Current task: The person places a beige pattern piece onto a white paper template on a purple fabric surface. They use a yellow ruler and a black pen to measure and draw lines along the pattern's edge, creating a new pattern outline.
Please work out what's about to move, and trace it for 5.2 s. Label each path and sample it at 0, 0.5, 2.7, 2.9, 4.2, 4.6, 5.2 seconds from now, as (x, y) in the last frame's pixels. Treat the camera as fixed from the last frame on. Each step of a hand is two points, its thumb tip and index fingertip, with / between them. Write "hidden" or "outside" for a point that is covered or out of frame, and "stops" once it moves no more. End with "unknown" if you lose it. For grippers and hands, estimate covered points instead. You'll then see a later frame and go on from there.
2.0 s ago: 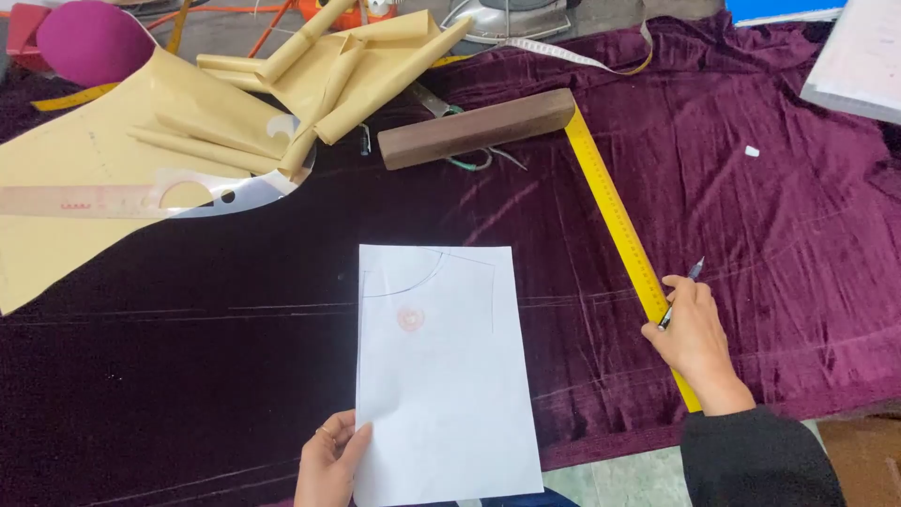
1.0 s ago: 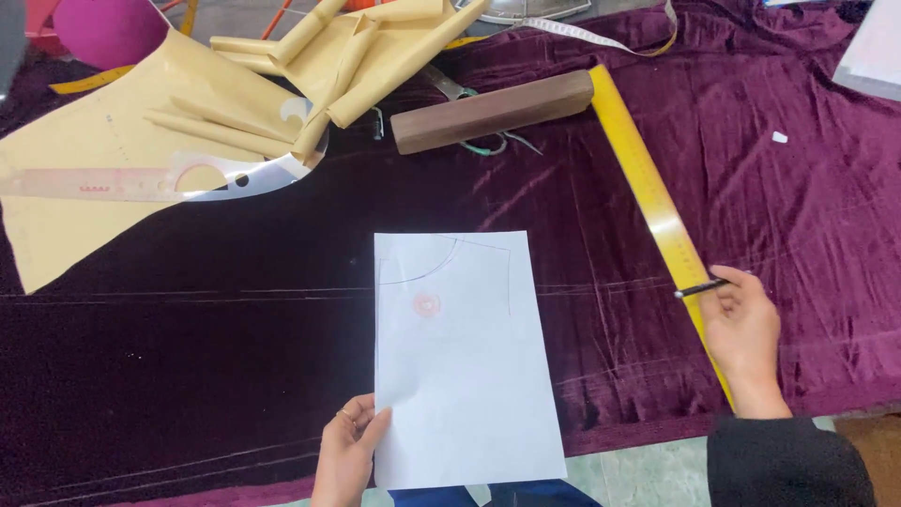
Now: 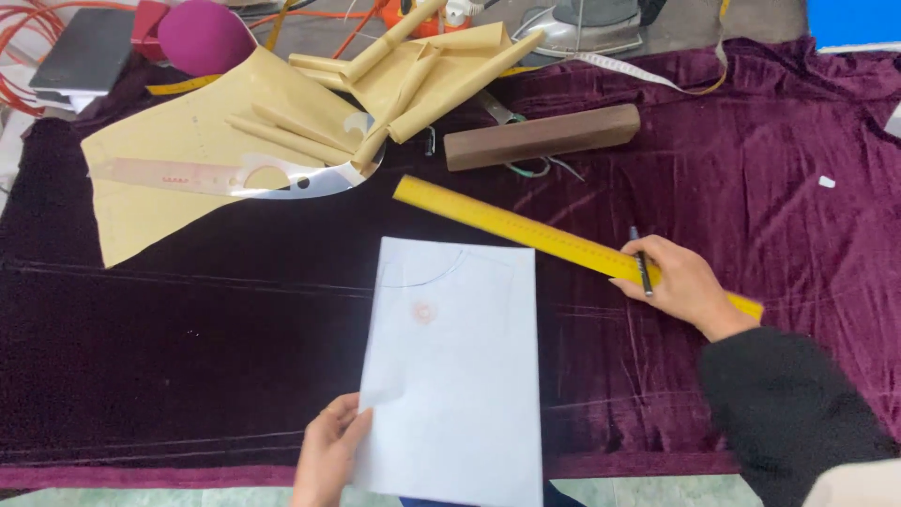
white paper template: (453, 366) (416, 347) (450, 339) (450, 339) (505, 332) (526, 354) (531, 365)
yellow ruler: (570, 248) (566, 233) (550, 232) stops
black pen: (641, 261) (656, 213) (552, 200) stops
long brown block: (542, 137) (542, 137) (632, 112) stops
green-handled scissors: (518, 137) (518, 137) (518, 137) (508, 134) (666, 254) (655, 296) (668, 300)
left hand: (370, 413)/(375, 401) (326, 386)/(335, 379) (339, 368)/(322, 361) (342, 362)/(327, 361) (386, 356)/(392, 339) (375, 319)/(380, 318) (374, 329)/(369, 333)
right hand: (617, 285)/(624, 255) (636, 227)/(642, 216) (561, 129)/(569, 114) (533, 162)/(529, 136) (650, 309)/(635, 304) (635, 359)/(624, 322) (643, 355)/(639, 326)

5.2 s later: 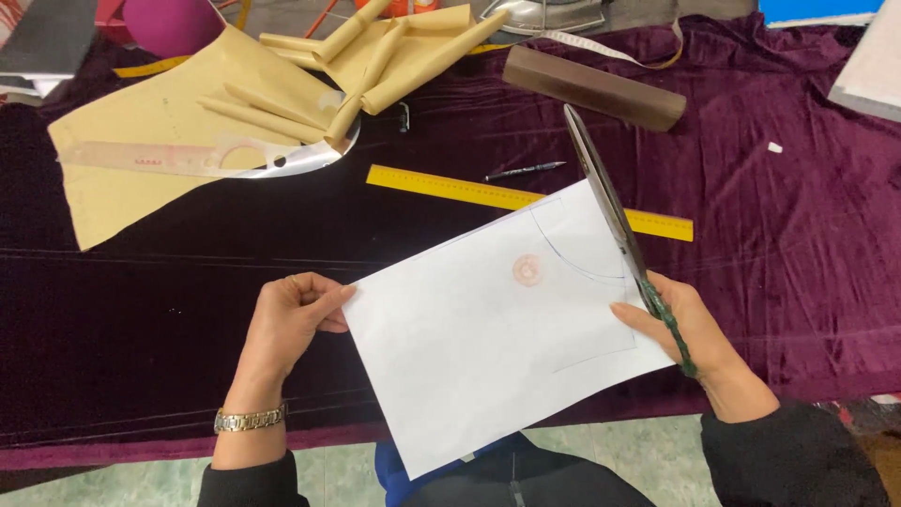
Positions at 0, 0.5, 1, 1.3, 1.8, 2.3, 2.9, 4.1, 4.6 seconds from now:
white paper template: (507, 324) (507, 317) (517, 308) (518, 310) (520, 312) (519, 312) (516, 325) (516, 332) (473, 262)
green-handled scissors: (629, 253) (629, 246) (633, 246) (634, 247) (631, 247) (630, 248) (628, 253) (628, 259) (590, 223)
left hand: (353, 291)/(348, 296) (336, 294)/(346, 281) (361, 293)/(364, 281) (362, 299)/(365, 294) (367, 307)/(365, 306) (363, 307)/(367, 305) (357, 311)/(340, 309) (351, 313)/(340, 320) (363, 302)/(371, 314)
right hand: (607, 305)/(604, 280) (613, 304)/(603, 276) (614, 304)/(604, 279) (615, 306)/(606, 282) (613, 307)/(604, 277) (613, 307)/(604, 285) (615, 309)/(611, 296) (613, 314)/(609, 299) (551, 270)/(560, 265)

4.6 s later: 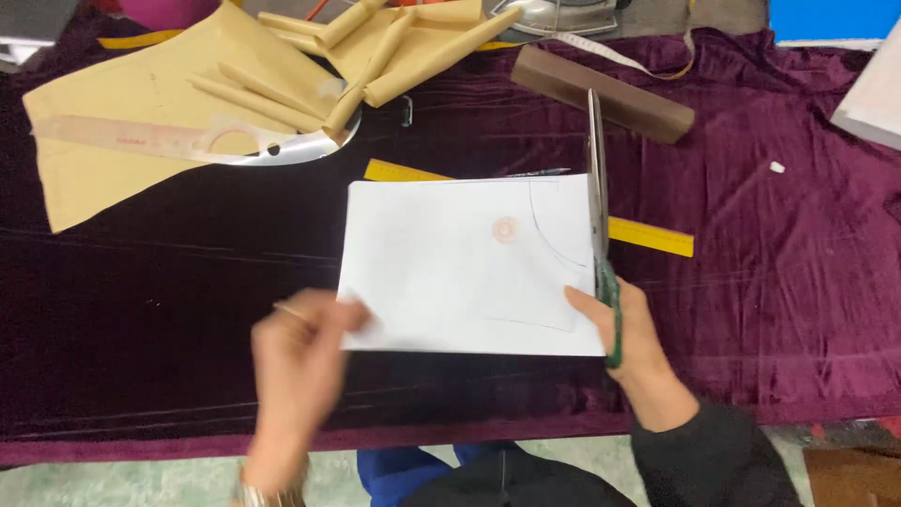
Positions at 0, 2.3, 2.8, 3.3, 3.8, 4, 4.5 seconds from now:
white paper template: (472, 268) hidden (261, 242) stops
green-handled scissors: (602, 239) (568, 187) (571, 194) stops
rolled beige pattern piece: (367, 73) (367, 73) (367, 83) (352, 85) (245, 134) (260, 175) (276, 201)
right hand: (555, 283)/(563, 277) (537, 180)/(540, 165) (365, 55)/(376, 41) (342, 58)/(354, 52) (204, 150)/(205, 134) (226, 162)/(236, 128) (287, 181)/(313, 109)

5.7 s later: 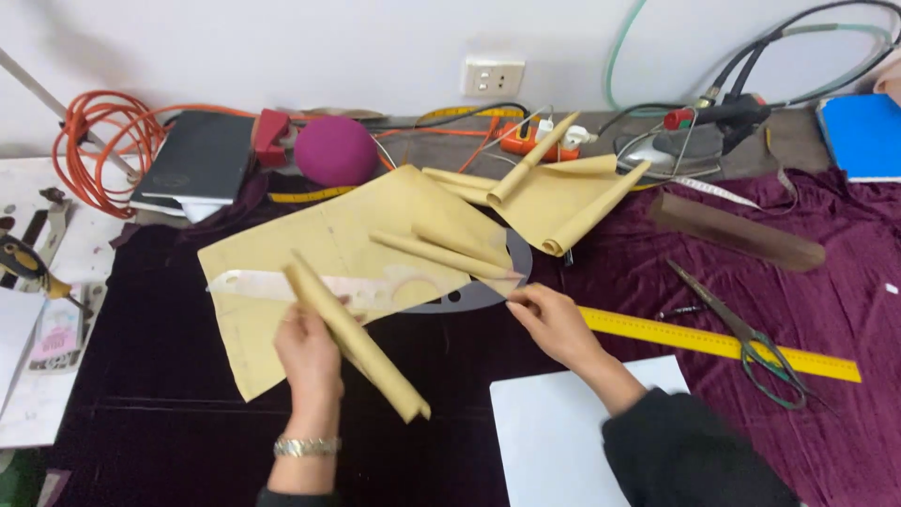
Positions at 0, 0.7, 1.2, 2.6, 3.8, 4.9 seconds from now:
rolled beige pattern piece: (355, 338) (359, 295) stops
curved beige pattern piece: (448, 259) (472, 213) (503, 348) (594, 441) (590, 446) (631, 463)
left hand: (313, 303)/(326, 293) (382, 297)/(363, 283) (489, 355)/(490, 328) (654, 445)/(650, 449) (538, 441)/(538, 410) outside/(674, 481)
right hand: (508, 307)/(505, 297) (464, 242)/(466, 247) (503, 380)/(501, 385) (669, 497)/(646, 462) (663, 469)/(654, 453) (686, 477)/(665, 461)

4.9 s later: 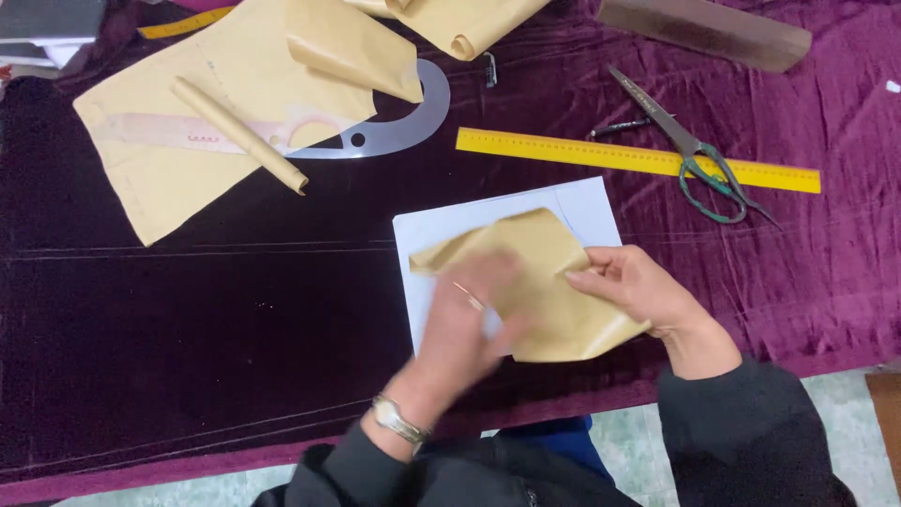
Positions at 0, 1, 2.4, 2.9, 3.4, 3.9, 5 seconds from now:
curved beige pattern piece: (542, 286) (524, 291) (515, 284) stops
left hand: (538, 318)/(519, 268) (411, 277)/(419, 279) (412, 255)/(423, 250) (412, 246)/(421, 240) stops
right hand: (569, 282)/(557, 272) (585, 293)/(584, 263) (585, 337)/(566, 331) (580, 341)/(554, 335) stops

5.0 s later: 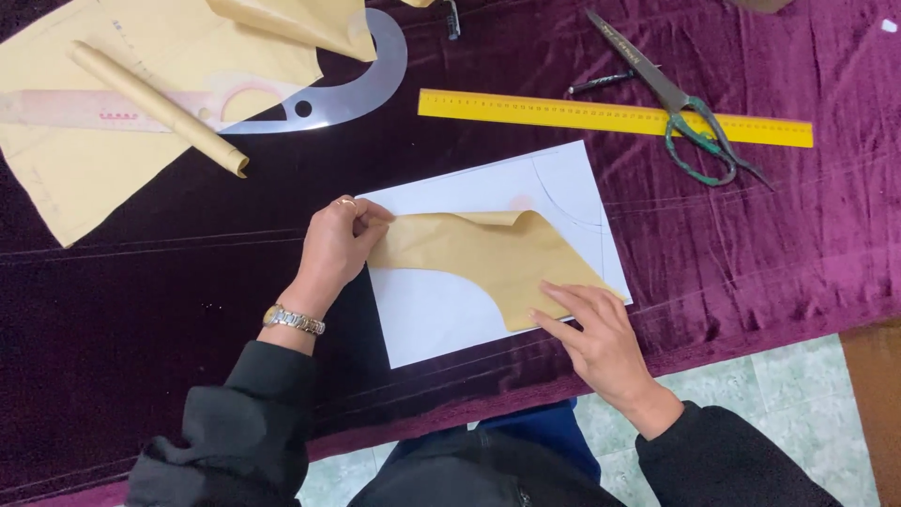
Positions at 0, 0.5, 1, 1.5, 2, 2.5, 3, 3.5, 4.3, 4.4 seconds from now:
right hand: (560, 327)/(528, 317) (562, 319)/(538, 312) (567, 283)/(552, 271) (560, 302)/(539, 297) (551, 329)/(529, 324) (550, 329)/(526, 325) (548, 330)/(527, 319) stops

